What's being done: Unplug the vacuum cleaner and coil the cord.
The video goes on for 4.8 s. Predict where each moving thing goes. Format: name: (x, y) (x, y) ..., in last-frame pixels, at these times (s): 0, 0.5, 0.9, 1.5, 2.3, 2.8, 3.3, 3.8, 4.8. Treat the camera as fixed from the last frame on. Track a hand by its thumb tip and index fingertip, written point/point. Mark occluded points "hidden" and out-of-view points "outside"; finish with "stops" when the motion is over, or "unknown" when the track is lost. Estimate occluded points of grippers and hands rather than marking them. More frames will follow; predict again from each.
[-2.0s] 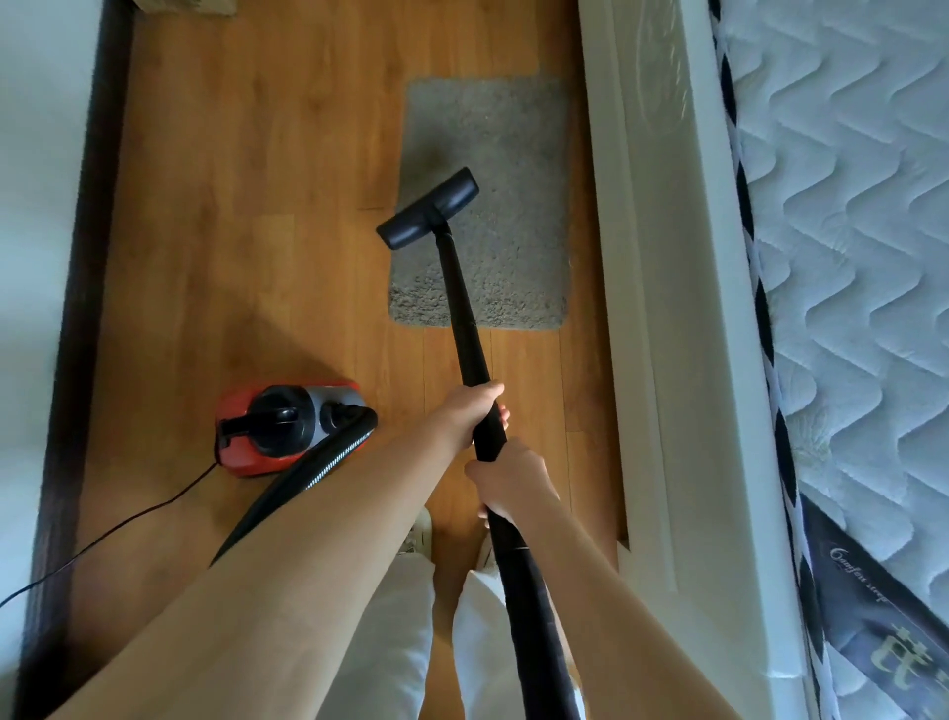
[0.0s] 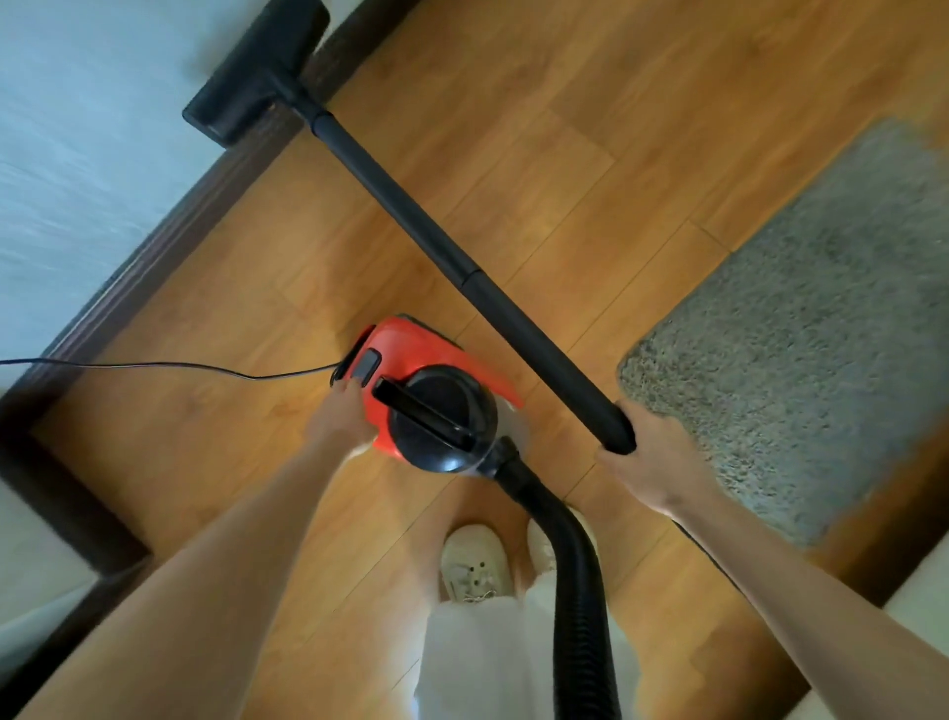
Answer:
black vacuum wand with floor nozzle: (472, 279) (442, 271) (439, 268) (440, 269) (501, 269) (494, 287) (489, 296) (492, 299) (494, 308)
left hand: (366, 429)/(357, 381) (392, 435)/(358, 363) (392, 436)/(362, 362) (341, 397)/(357, 352) (610, 338)/(591, 347) (589, 343)/(574, 348) (573, 337)/(555, 342) (578, 330)/(560, 334) (560, 331)/(551, 332)
right hand: (592, 447)/(601, 428) (561, 417)/(569, 401) (557, 412)/(569, 398) (581, 427)/(587, 408) (684, 449)/(679, 421) (652, 418)/(654, 396) (631, 391)/(638, 374) (627, 366)/(632, 349) (611, 367)/(607, 342)

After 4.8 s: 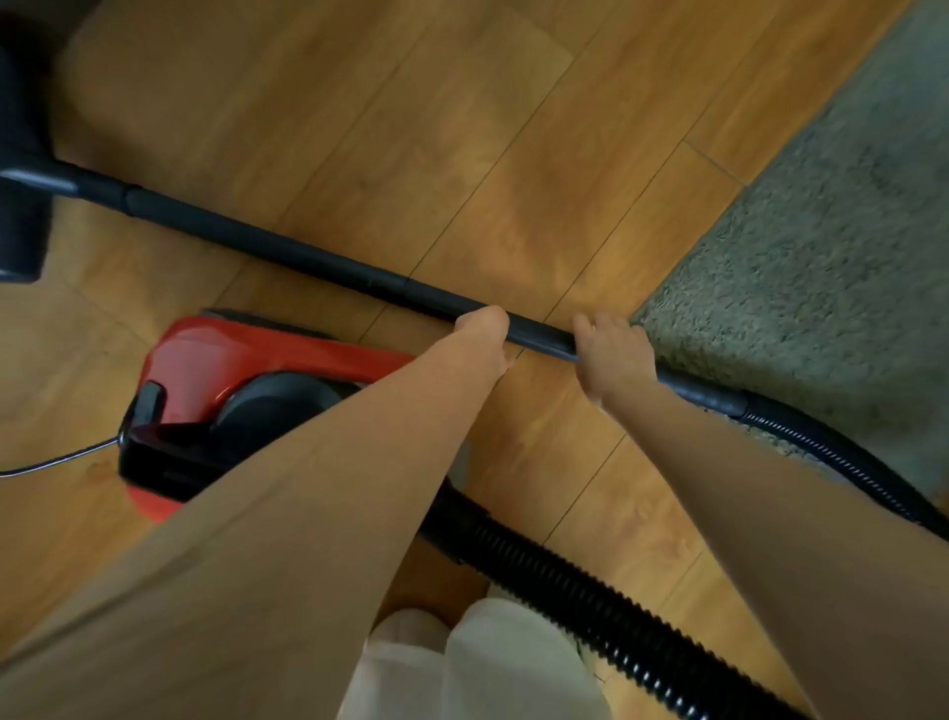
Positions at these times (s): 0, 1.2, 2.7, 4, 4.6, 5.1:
black vacuum wand with floor nozzle: (408, 292) outside stops
black power cord with plug: (59, 460) (59, 460) (59, 460) outside outside (159, 283)

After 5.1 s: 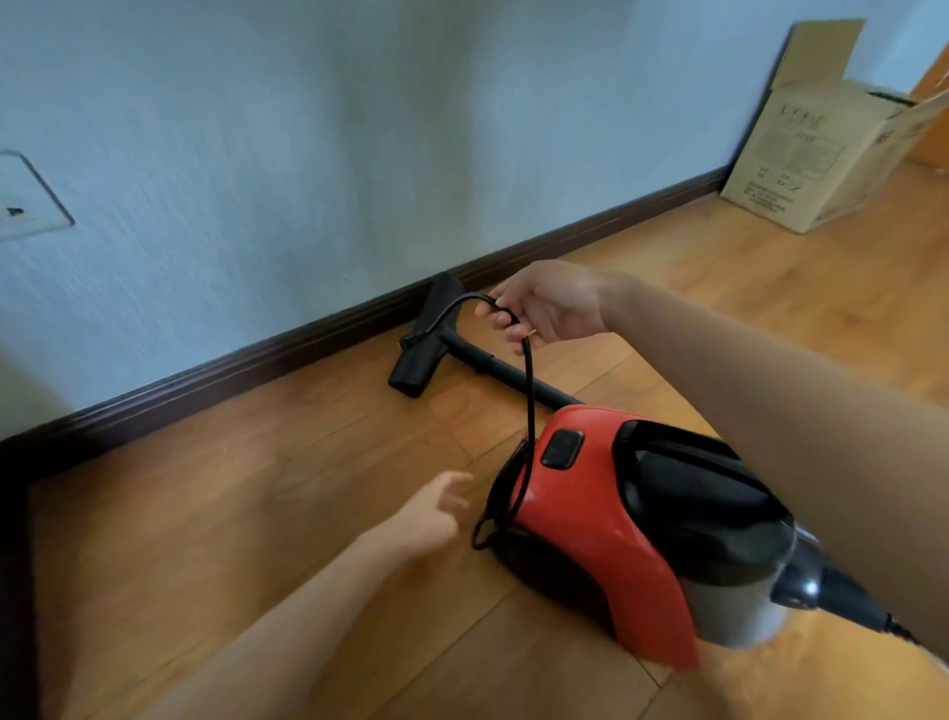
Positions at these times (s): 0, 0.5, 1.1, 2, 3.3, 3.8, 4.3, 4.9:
black power cord with plug: (529, 393) (540, 332) (576, 374) (535, 341) (462, 401) (423, 448) (382, 449) (374, 529)
left hand: (441, 534)/(471, 479) (489, 523)/(494, 510) (502, 499)/(508, 495) (507, 492)/(499, 476) (491, 422)/(491, 428) (382, 437)/(399, 433) (330, 447)/(327, 439) (314, 548)/(317, 539)
right hand: (497, 305)/(480, 317) (545, 257)/(521, 257) (542, 277)/(530, 293) (543, 388)/(546, 387) (511, 450)/(529, 449) (515, 463)/(523, 460) (512, 460)/(524, 458) (495, 472)/(525, 473)

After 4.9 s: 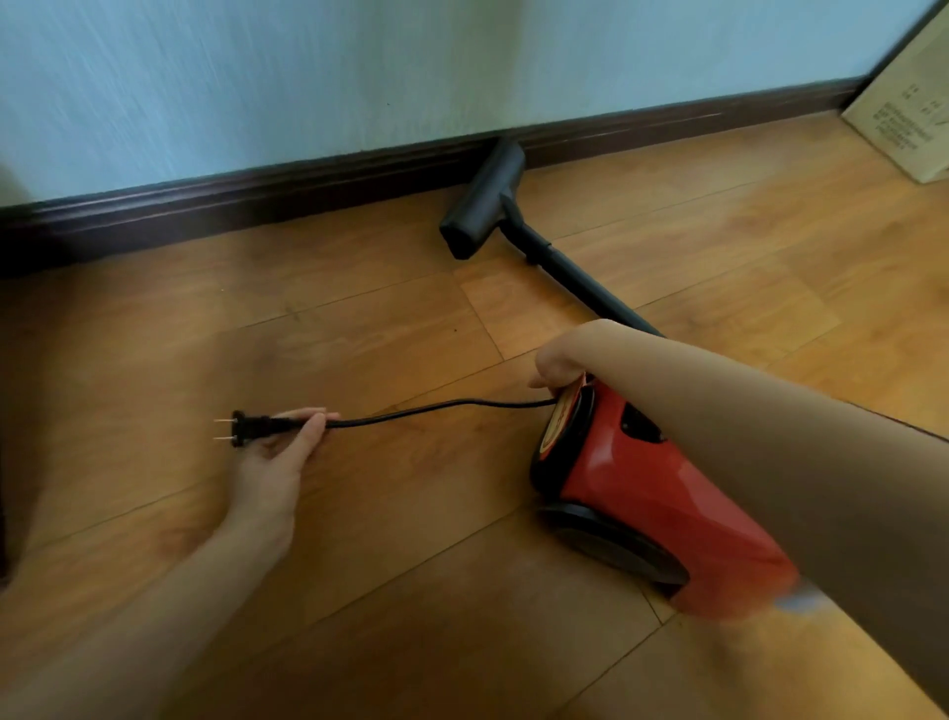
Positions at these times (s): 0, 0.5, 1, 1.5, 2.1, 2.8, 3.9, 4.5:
red and black vacuum cleaner body: (667, 493) (667, 493) (667, 493) (667, 493) (667, 493) (667, 493) (667, 493) (696, 473)
black power cord with plug: (397, 414) (509, 503) (603, 482) (631, 424) (600, 383) (577, 411) (656, 383) (656, 383)
left hand: (319, 420)/(325, 411) (528, 608)/(527, 588) (604, 434)/(596, 458) (630, 356)/(614, 396) (544, 484)/(550, 473) (548, 464)/(545, 463) (714, 389)/(728, 418) (841, 389)/(849, 409)
right hand: (533, 379)/(563, 386) (522, 350)/(549, 380) (611, 357)/(572, 360) (586, 342)/(607, 346) (589, 302)/(608, 316) (579, 356)/(603, 349) (742, 296)/(731, 294) (801, 340)/(782, 322)

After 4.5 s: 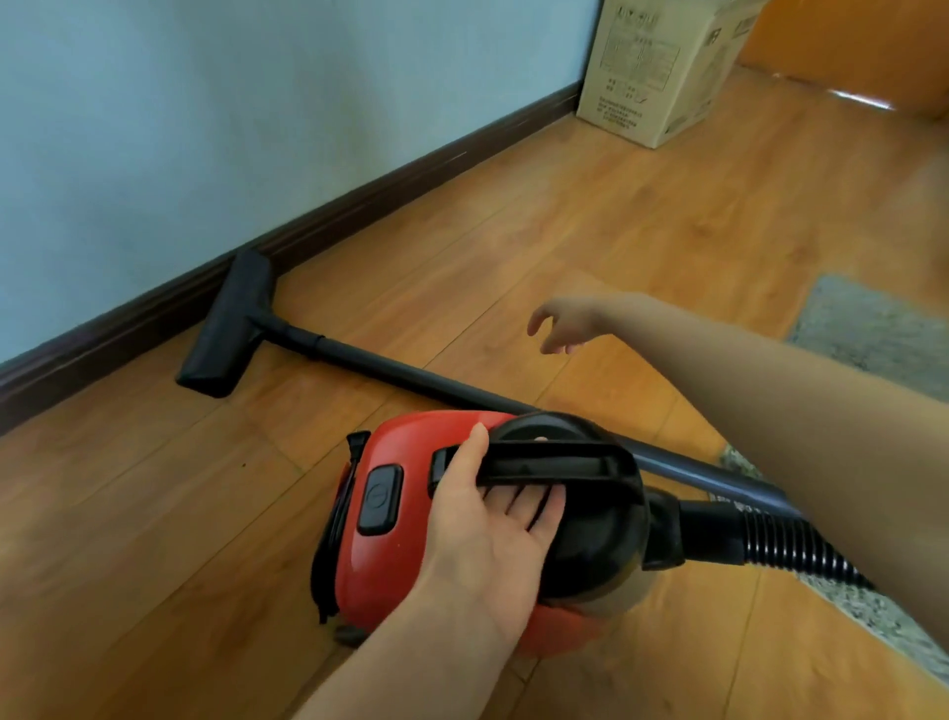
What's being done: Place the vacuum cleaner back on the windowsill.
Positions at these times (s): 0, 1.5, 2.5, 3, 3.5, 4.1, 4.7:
red and black vacuum cleaner body: (489, 520) (465, 537) hidden hidden hidden hidden hidden
black vacuum wand with floor nozzle: (497, 404) (594, 387) hidden hidden hidden hidden hidden
black power cord with plug: (335, 520) (332, 468) hidden hidden hidden hidden hidden
left hand: (492, 428)/(525, 433) (472, 440)/(466, 454) unknown
right hand: (539, 349)/(529, 335) (608, 436)/(603, 430) unknown

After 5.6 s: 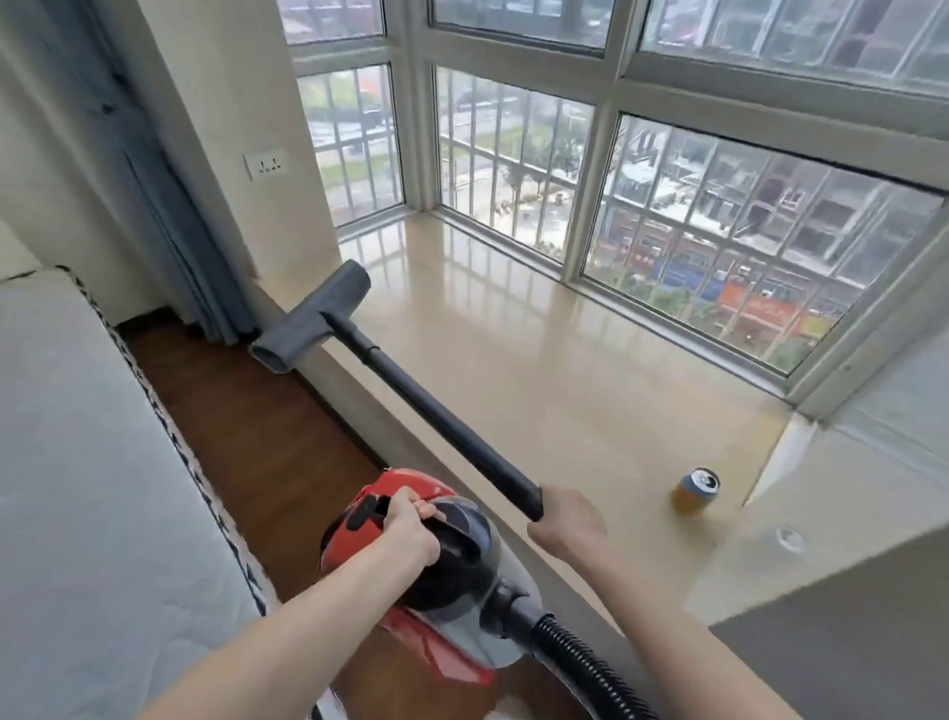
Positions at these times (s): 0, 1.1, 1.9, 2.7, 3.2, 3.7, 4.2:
red and black vacuum cleaner body: (430, 567) (313, 325) (345, 243) (361, 234) (369, 233) stops
black vacuum wand with floor nozzle: (501, 475) (388, 312) (416, 255) (439, 258) (430, 268) (430, 286) (425, 298)
black power cord with plug: hidden (267, 290) (315, 221) (341, 215) (349, 211) stops
left hand: (424, 499)/(409, 506) (332, 294)/(320, 288) (354, 231)/(345, 223) (377, 230)/(370, 223) (375, 231)/(373, 225) stops
right hand: (539, 521)/(534, 507) (407, 330)/(410, 330) (425, 258)/(426, 259) (444, 259)/(448, 261) (434, 269)/(436, 270) (433, 290)/(436, 291) (424, 303)/(433, 302)

